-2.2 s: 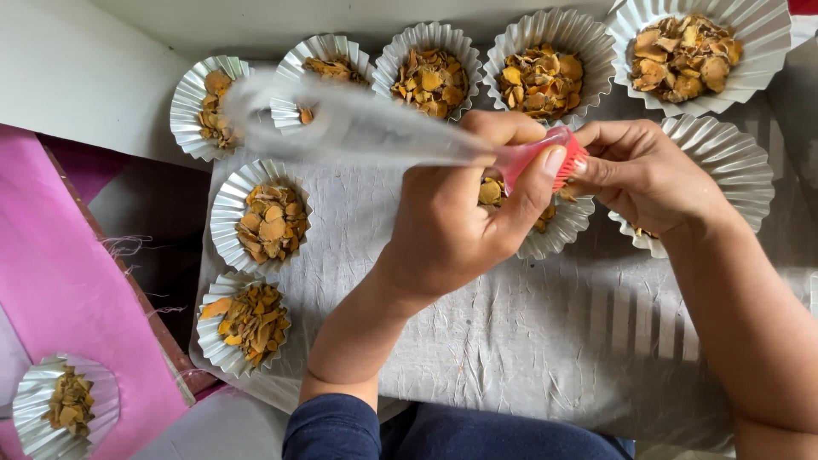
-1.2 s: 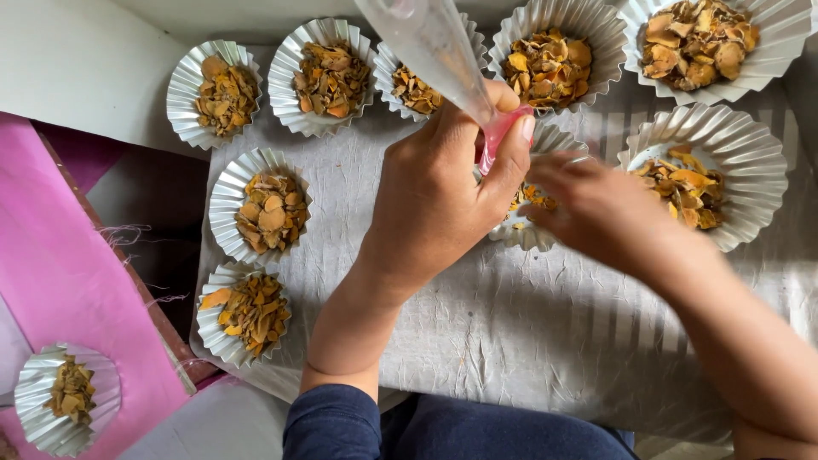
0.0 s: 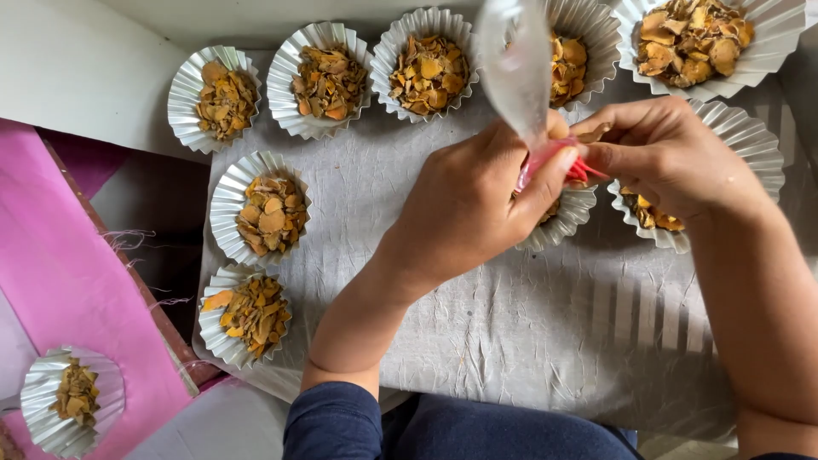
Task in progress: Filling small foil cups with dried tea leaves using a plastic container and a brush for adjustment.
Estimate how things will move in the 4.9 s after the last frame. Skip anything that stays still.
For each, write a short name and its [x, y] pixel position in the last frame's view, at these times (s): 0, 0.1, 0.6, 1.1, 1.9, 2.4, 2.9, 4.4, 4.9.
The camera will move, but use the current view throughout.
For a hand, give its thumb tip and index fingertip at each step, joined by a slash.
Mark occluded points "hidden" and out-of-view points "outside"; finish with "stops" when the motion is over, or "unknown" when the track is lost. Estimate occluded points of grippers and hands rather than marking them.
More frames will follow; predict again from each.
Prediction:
red silicone brush with clear handle: [527, 102] [513, 83] [502, 83] [523, 84] [555, 87] [545, 81] [547, 85] [482, 86] [512, 75]
left hand: [566, 163]/[549, 143] [551, 158]/[531, 142] [536, 146]/[515, 137] [532, 142]/[505, 103] [547, 138]/[536, 113] [529, 131]/[518, 112] [520, 129]/[512, 121] [535, 147]/[518, 131] [528, 145]/[500, 99]
right hand: [587, 160]/[566, 147] [607, 159]/[590, 145] [664, 155]/[646, 139] [531, 215]/[494, 187] [590, 164]/[578, 155] [647, 193]/[661, 142] [562, 178]/[555, 191] [575, 152]/[555, 133] [694, 178]/[674, 155]

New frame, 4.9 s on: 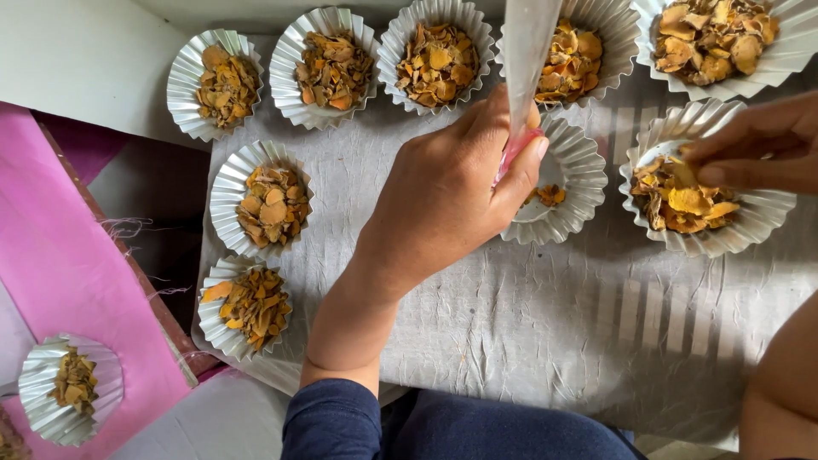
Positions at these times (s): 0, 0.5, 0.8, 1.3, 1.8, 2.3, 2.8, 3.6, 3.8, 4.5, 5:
red silicone brush with clear handle: [525, 70] [523, 73] [528, 71] [530, 69] [536, 75] [545, 70] [519, 74] [475, 71] [494, 69] [566, 78] [518, 78]
left hand: [539, 144]/[511, 96] [529, 136]/[503, 94] [521, 136]/[502, 97] [519, 131]/[504, 91] [519, 135]/[507, 94] [521, 135]/[510, 100] [540, 138]/[516, 115] [532, 128]/[522, 106] [541, 129]/[527, 108] [567, 158]/[550, 144] [535, 131]/[526, 127]
right hand: [705, 180]/[685, 156] [552, 215]/[556, 189] [560, 177]/[544, 174] [534, 199]/[498, 168] [537, 198]/[530, 193] [556, 186]/[523, 183] [553, 180]/[548, 171] [710, 172]/[701, 159] [735, 179]/[720, 144] [625, 184]/[613, 152] [597, 181]/[592, 148]

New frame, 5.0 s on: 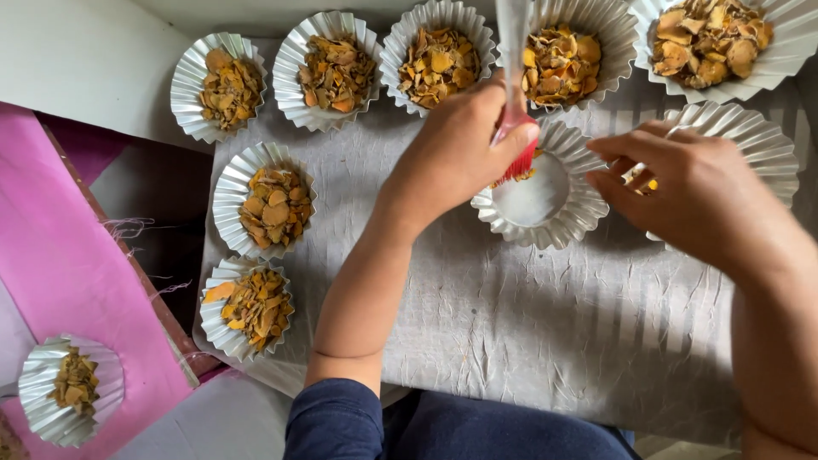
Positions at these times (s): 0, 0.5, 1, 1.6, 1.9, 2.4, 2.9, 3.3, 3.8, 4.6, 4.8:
red silicone brush with clear handle: [515, 83] [460, 127] [435, 153] [417, 149] [420, 177] [401, 184] [407, 185] [406, 183] [427, 199] [412, 190] [411, 190]
left hand: [532, 135]/[523, 131] [483, 167]/[471, 177] [481, 184]/[470, 186] [472, 177]/[462, 178] [483, 176]/[477, 170] [456, 172]/[450, 154] [442, 167]/[437, 132] [441, 168]/[437, 134] [463, 194]/[469, 167] [450, 176]/[452, 141] [451, 175]/[455, 142]
right hand: [593, 183]/[588, 151] [526, 191]/[538, 165] [501, 191]/[512, 167] [512, 186]/[505, 169] [553, 185]/[541, 174] [694, 174]/[696, 167] [500, 200]/[505, 178] [493, 188]/[507, 183] [557, 170]/[546, 159] [557, 194]/[554, 188] [527, 188]/[541, 192]

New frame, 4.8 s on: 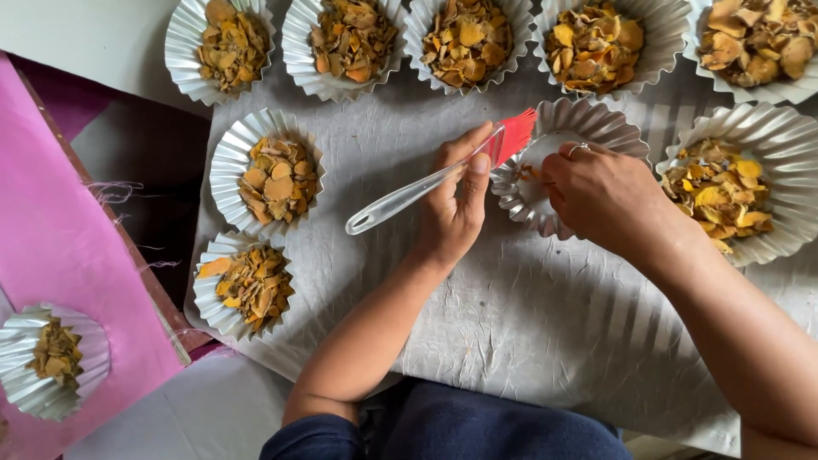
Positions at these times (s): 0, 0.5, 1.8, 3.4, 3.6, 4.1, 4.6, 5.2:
red silicone brush with clear handle: [438, 176] [437, 171] [431, 180] [555, 11] stops
small fluted foil cup: [569, 167] [569, 167] [569, 167] outside hidden hidden hidden hidden
small foil cup of dried slices: [243, 285] [243, 285] [243, 285] [243, 285] [243, 285] [243, 285] [249, 278] [402, 300]
left hand: [481, 163]/[487, 126] [477, 158]/[479, 122] [472, 171]/[478, 141] [592, 103]/[620, 76] [582, 201]/[606, 183] [318, 291]/[279, 275] [291, 305]/[278, 303] [417, 344]/[419, 343]
right hand: [551, 180]/[564, 185] [526, 186]/[529, 171] outside outside unknown

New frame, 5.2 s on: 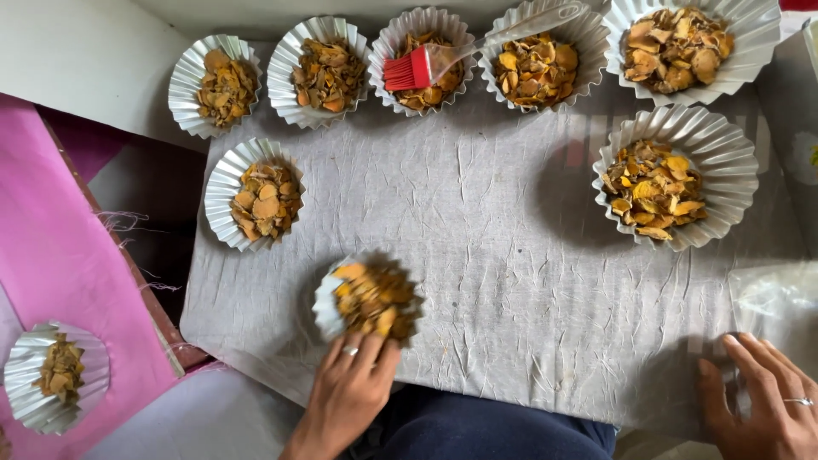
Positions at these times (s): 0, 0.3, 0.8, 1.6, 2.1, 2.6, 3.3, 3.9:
small foil cup of dried slices: [368, 302] [394, 196] [378, 169] stops
large foil cup of dried slices: [675, 178] [675, 178] [675, 178] [507, 178] [507, 169] stops
clear plastic bag: [776, 304] [776, 304] [752, 312] [716, 309] [760, 224] [650, 137] [597, 161] [578, 196]
left hand: [386, 346]/[388, 344] [403, 243]/[405, 234] [543, 237]/[554, 219] [475, 222]/[480, 227] [581, 286]/[595, 266] [571, 217]/[564, 230] [567, 201]/[568, 190] [551, 198]/[556, 185]
right hand: [709, 357]/[730, 339] [698, 363]/[737, 338] [660, 365]/[686, 327] [624, 330]/[684, 244] outside [658, 309]/[781, 300] [533, 261]/[615, 131] [545, 258]/[578, 152]

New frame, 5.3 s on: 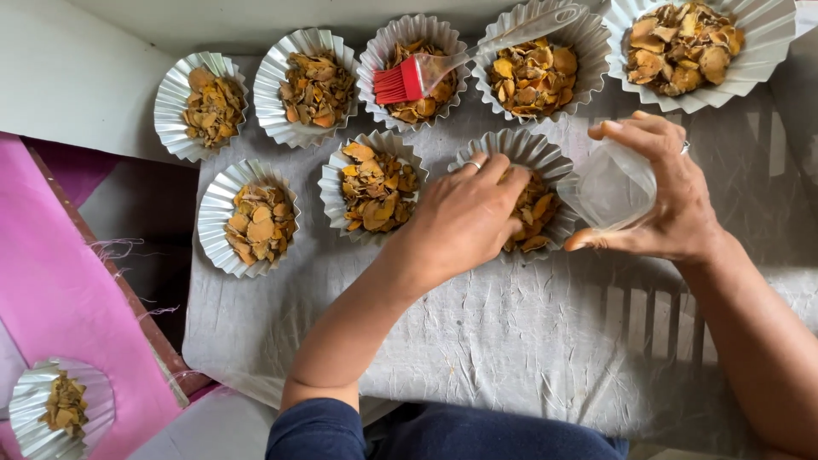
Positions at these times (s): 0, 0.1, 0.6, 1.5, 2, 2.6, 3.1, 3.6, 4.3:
clear plastic bag: [608, 187] [606, 188] [590, 195] [582, 196] [590, 196] [599, 189] [610, 196] [603, 193] [592, 196]
handful of dried orange slices: hidden hidden hidden [560, 186] [571, 181] [579, 192] [614, 199] [610, 197] [604, 201]
left hand: [518, 230]/[524, 177] [514, 238]/[528, 179] [500, 204]/[524, 191] [570, 195]/[555, 181] [583, 191]/[581, 161] [605, 276]/[601, 207] [591, 272]/[599, 192] [521, 242]/[538, 176] [510, 226]/[515, 186]
right hand: [575, 252]/[612, 132] [572, 257]/[608, 137] [561, 259]/[594, 142] [543, 258]/[578, 137] [548, 249]/[585, 134] [557, 262]/[626, 130] [566, 262]/[621, 143] [562, 252]/[619, 136] [556, 259]/[605, 137]

